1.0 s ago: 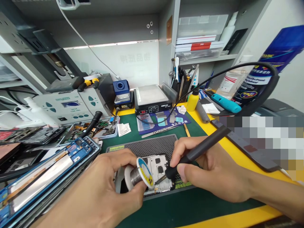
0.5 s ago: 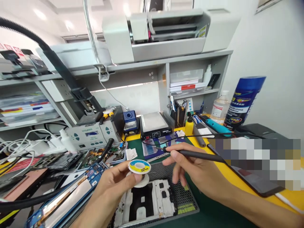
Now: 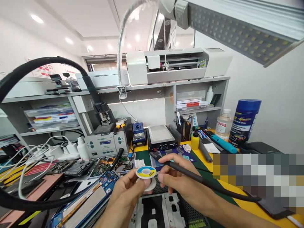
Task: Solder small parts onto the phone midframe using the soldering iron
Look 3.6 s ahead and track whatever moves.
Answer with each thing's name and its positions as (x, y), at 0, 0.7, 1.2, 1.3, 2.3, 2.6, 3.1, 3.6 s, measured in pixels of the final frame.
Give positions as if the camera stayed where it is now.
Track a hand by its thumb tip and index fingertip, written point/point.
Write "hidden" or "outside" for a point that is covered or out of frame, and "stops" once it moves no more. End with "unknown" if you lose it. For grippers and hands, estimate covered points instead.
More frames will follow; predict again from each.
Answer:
solder wire spool: (146, 178) (149, 185) (151, 185) (151, 185) (149, 185) (147, 179) (147, 180) (148, 186)
left hand: (152, 176)/(152, 170) (154, 183)/(158, 179) (154, 186)/(158, 176) (154, 186)/(158, 176) (156, 194)/(159, 178) (157, 184)/(157, 171) (155, 183)/(156, 173) (154, 188)/(157, 184)
right hand: (158, 175)/(159, 163) (161, 174)/(162, 165) (164, 171)/(165, 162) (164, 171)/(165, 162) (165, 172)/(166, 163) (167, 171)/(167, 165) (168, 170)/(169, 164) (165, 175)/(166, 167)

